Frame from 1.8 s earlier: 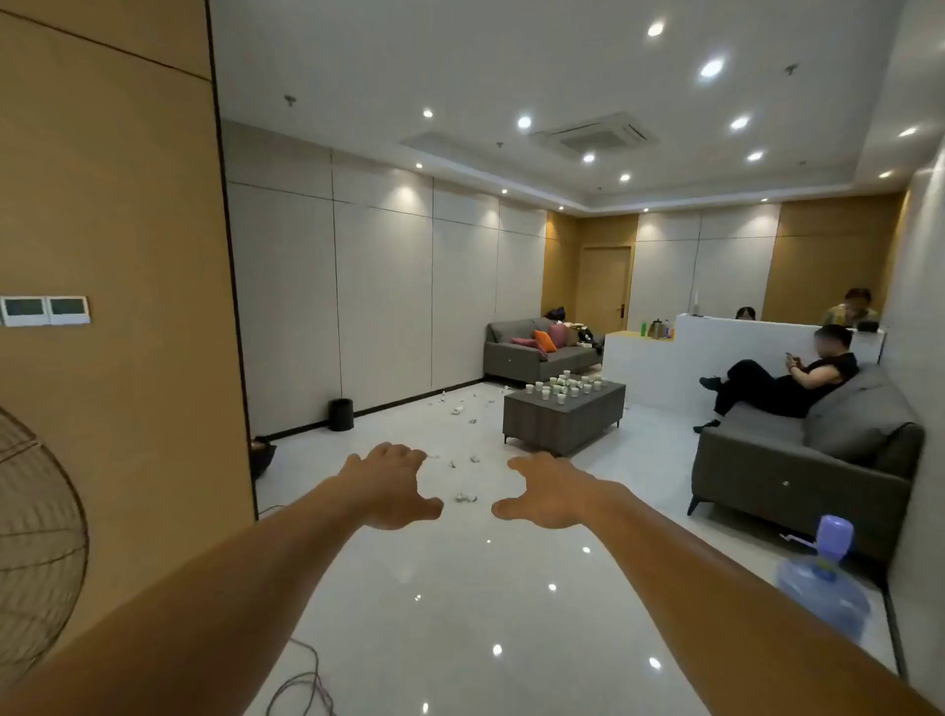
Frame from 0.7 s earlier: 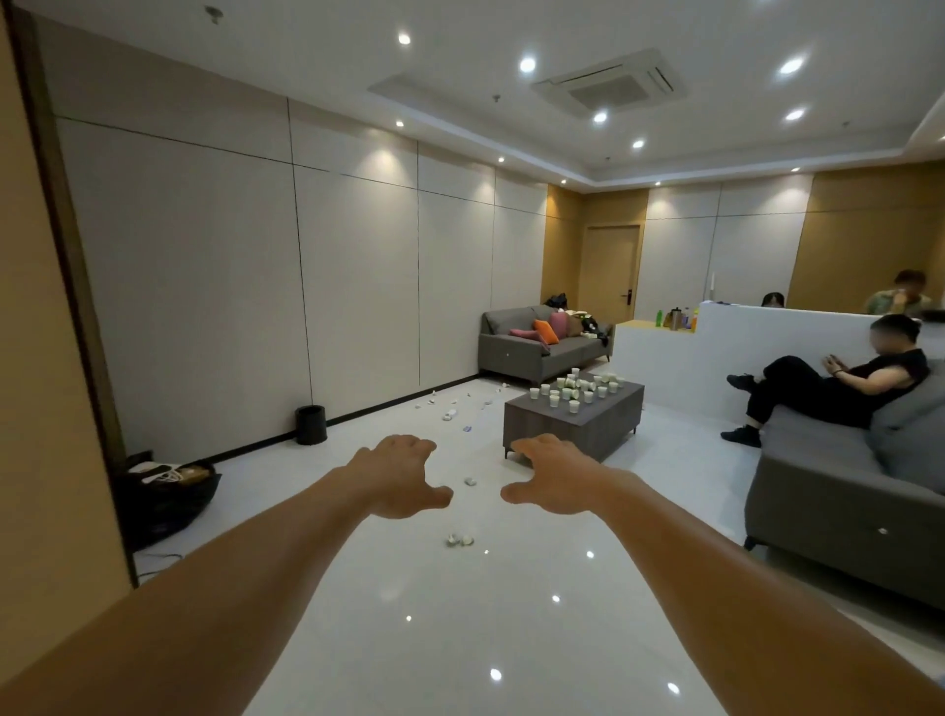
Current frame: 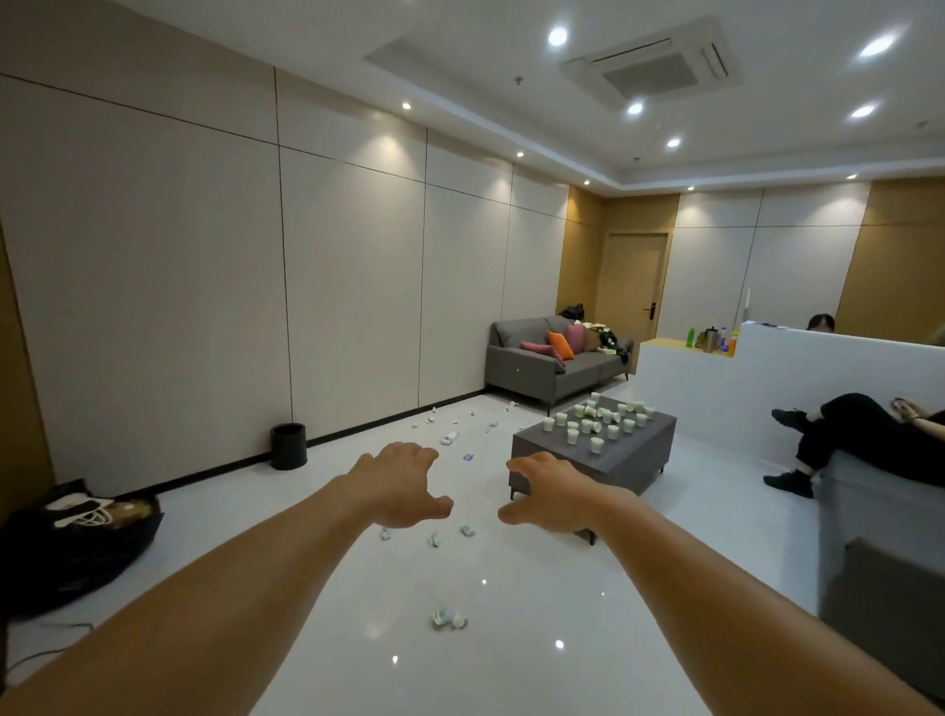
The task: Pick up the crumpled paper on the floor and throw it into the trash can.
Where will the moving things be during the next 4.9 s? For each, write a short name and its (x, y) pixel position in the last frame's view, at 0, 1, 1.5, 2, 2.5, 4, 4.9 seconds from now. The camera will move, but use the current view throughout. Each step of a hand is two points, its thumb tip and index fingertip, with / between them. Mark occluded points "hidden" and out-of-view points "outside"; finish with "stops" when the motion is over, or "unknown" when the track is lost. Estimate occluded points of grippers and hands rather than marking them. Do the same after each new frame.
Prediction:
crumpled green-white paper cup: (458, 620) (458, 620) (458, 620) (458, 620) (458, 620) (408, 599) (356, 385)
crushed white-blue paper cup: (439, 619) (439, 619) (439, 619) (439, 619) (439, 619) (436, 605) (374, 388)
left hand: (451, 498)/(434, 444) (467, 379)/(456, 364) (451, 367)/(443, 358) (456, 419)/(447, 416) (447, 544)/(439, 545) (414, 578)/(411, 580) (358, 380)/(357, 378)
right hand: (498, 511)/(507, 457) (484, 386)/(486, 370) (464, 371)/(467, 360) (461, 426)/(460, 420) (455, 559)/(452, 556) (441, 601)/(437, 602) (377, 384)/(373, 384)

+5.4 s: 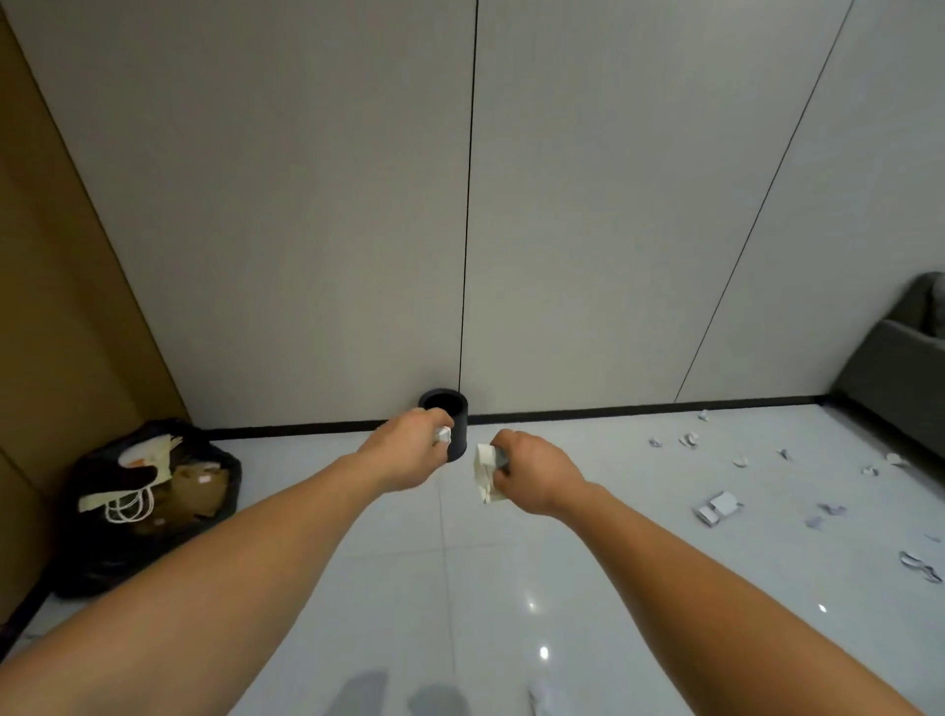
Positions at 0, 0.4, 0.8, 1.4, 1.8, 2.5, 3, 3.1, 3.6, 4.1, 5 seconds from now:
crumpled green-white paper cup: (443, 435) (438, 368) (422, 303) (444, 308) (445, 367) hidden hidden hidden hidden hidden hidden
crushed white-blue paper cup: (489, 471) (483, 391) (457, 317) (466, 314) (459, 368) hidden hidden hidden hidden hidden hidden
left hand: (442, 437)/(448, 421) (437, 368)/(440, 357) (422, 304)/(424, 302) (445, 306)/(446, 306) (447, 360)/(446, 360) (455, 374)/(455, 369) (518, 360)/(530, 358) (526, 375)/(542, 374) (529, 481)/(559, 489) (551, 612)/(578, 630) (522, 707)/(538, 710)
right hand: (503, 468)/(496, 453) (495, 389)/(487, 380) (464, 316)/(464, 313) (473, 312)/(471, 313) (462, 367)/(463, 365) (467, 384)/(479, 382) (517, 371)/(540, 373) (523, 392)/(548, 396) (502, 515)/(533, 538) (518, 644)/(543, 684) outside

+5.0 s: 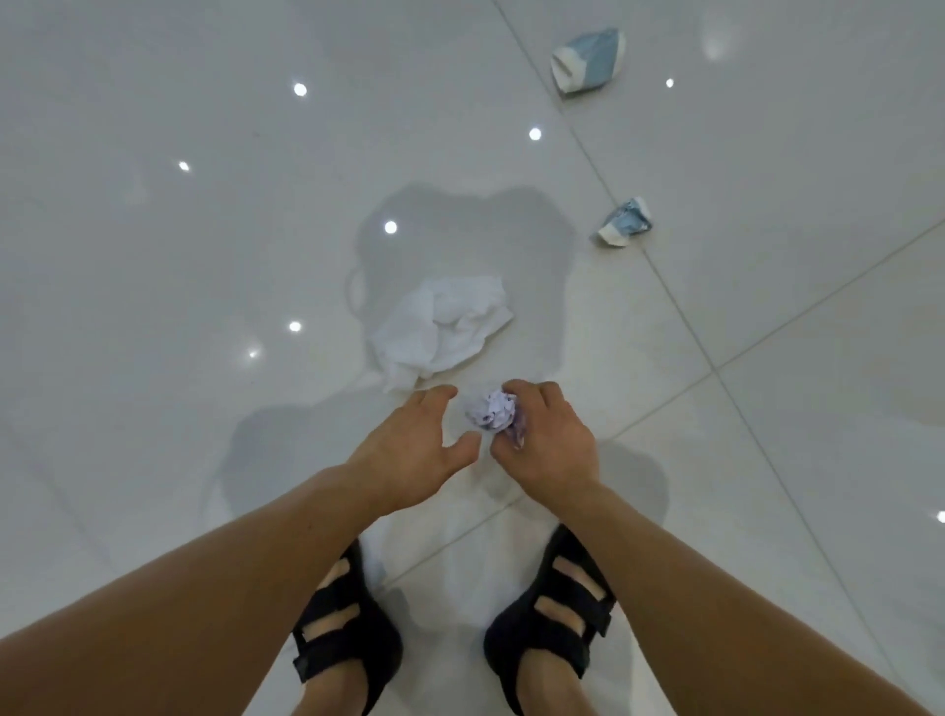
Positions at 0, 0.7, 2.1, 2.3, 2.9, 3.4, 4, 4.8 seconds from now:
crumpled purple paper: (496, 412) (279, 420) hidden hidden hidden outside outside hidden
white tissue: (440, 328) (440, 328) hidden hidden hidden outside outside hidden
left hand: (482, 431)/(453, 380) (299, 433)/(275, 414) unknown
right hand: (499, 434)/(506, 391) (382, 369)/(414, 283) unknown

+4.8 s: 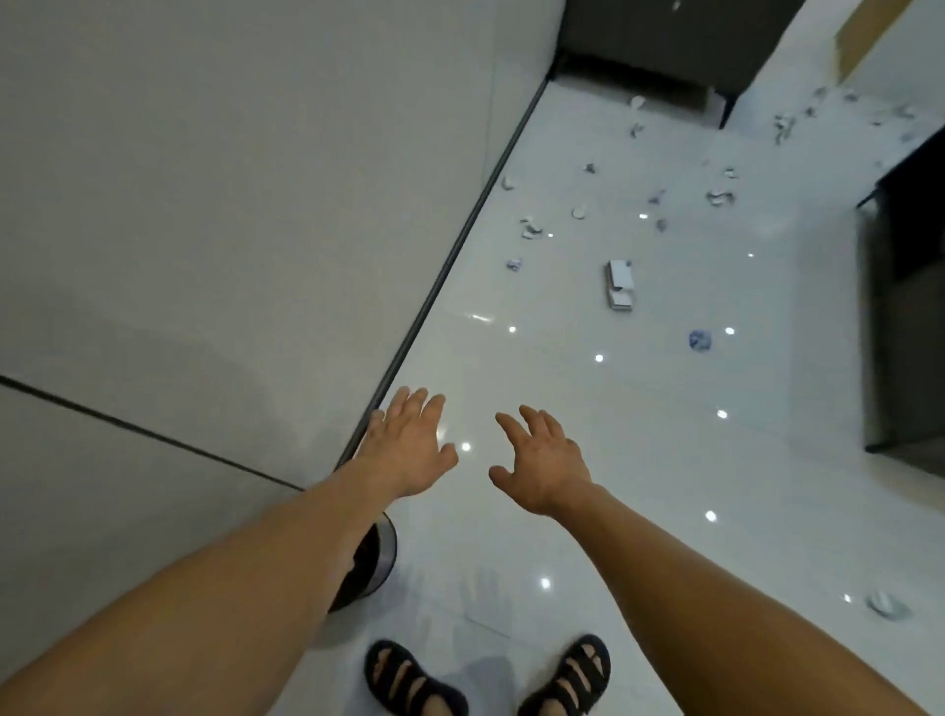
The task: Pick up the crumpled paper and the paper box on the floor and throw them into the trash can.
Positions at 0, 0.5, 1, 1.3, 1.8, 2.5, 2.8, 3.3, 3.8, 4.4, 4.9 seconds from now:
small crumpled blue-white paper cup: hidden (876, 683) (876, 683) (876, 683) (876, 683) (876, 683) (866, 667) (891, 596) (842, 570) outside outside
flattened blue-white paper cup: (886, 604) (886, 604) (886, 604) (886, 604) (886, 604) (886, 604) (886, 604) (886, 604) (872, 611) outside outside
left hand: (453, 438)/(435, 386) outside outside outside outside (926, 649)/(912, 623) (886, 648)/(866, 623) (907, 603)/(887, 590) (853, 575)/(837, 562) outside outside
right hand: (491, 462)/(503, 406) outside outside outside outside (900, 686)/(915, 666) (874, 674)/(877, 665) (901, 614)/(919, 589) (879, 616)/(877, 602) outside outside

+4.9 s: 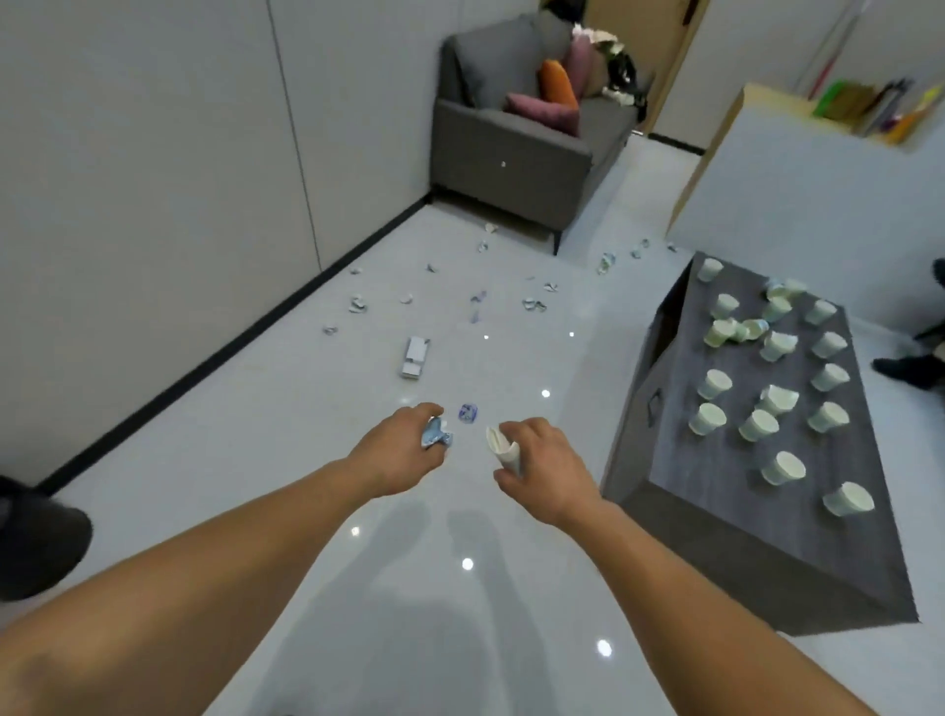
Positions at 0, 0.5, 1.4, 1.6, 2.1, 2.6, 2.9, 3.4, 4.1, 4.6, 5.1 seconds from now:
small crumpled blue-white paper cup: (436, 433) outside outside outside outside outside hidden hidden hidden hidden hidden
flattened blue-white paper cup: (503, 449) (19, 385) outside outside outside outside hidden hidden hidden hidden hidden
left hand: (446, 442)/(439, 408) outside outside outside outside outside outside outside (236, 235)/(252, 201) (374, 201)/(386, 178) (451, 222)/(451, 210)
right hand: (499, 468)/(500, 426) (11, 413)/(17, 357) outside outside outside outside outside outside (298, 271)/(339, 233) (418, 232)/(452, 208) (485, 245)/(502, 231)

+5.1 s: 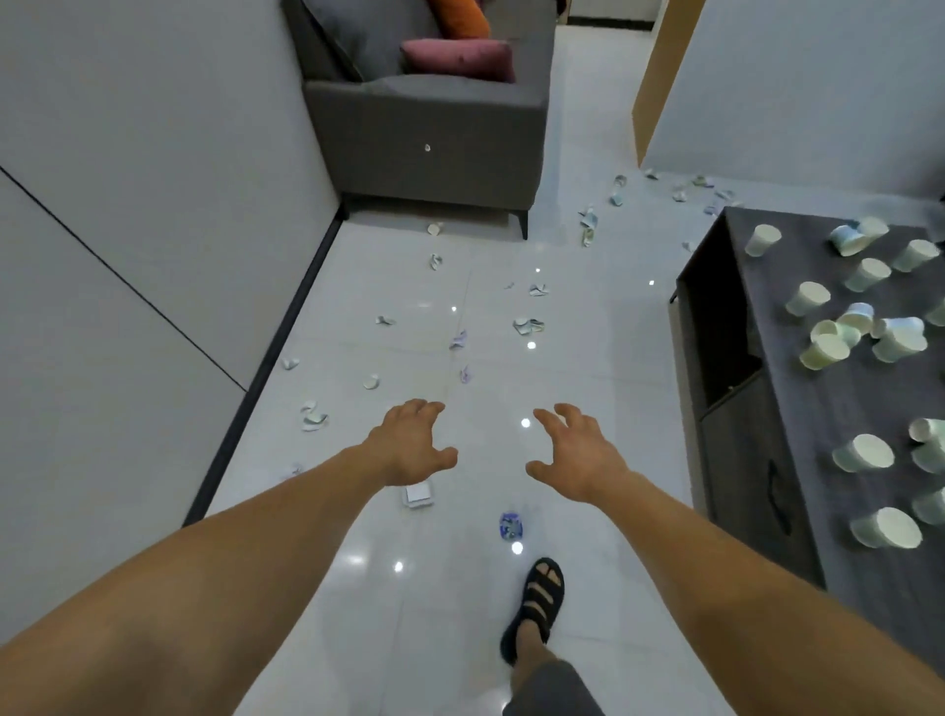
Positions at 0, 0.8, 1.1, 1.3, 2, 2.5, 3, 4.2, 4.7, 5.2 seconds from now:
crumpled blue wrapper: (511, 526) (511, 526) (505, 527) (471, 515) (367, 500) (380, 515) (288, 491) outside hidden outside
white paper box: (418, 492) (418, 492) (418, 492) (418, 492) (418, 492) (416, 478) (322, 468) outside outside outside
left hand: (455, 450)/(438, 399) (478, 509)/(468, 491) (470, 530)/(461, 515) (464, 510)/(453, 499) (360, 493)/(359, 496) (370, 512)/(371, 514) (276, 489)/(276, 493) unknown
right hand: (528, 460)/(540, 404) (511, 525)/(509, 500) (508, 529)/(507, 516) (470, 520)/(470, 502) (423, 469)/(392, 456) (418, 479)/(394, 479) (335, 472)/(306, 442) unknown

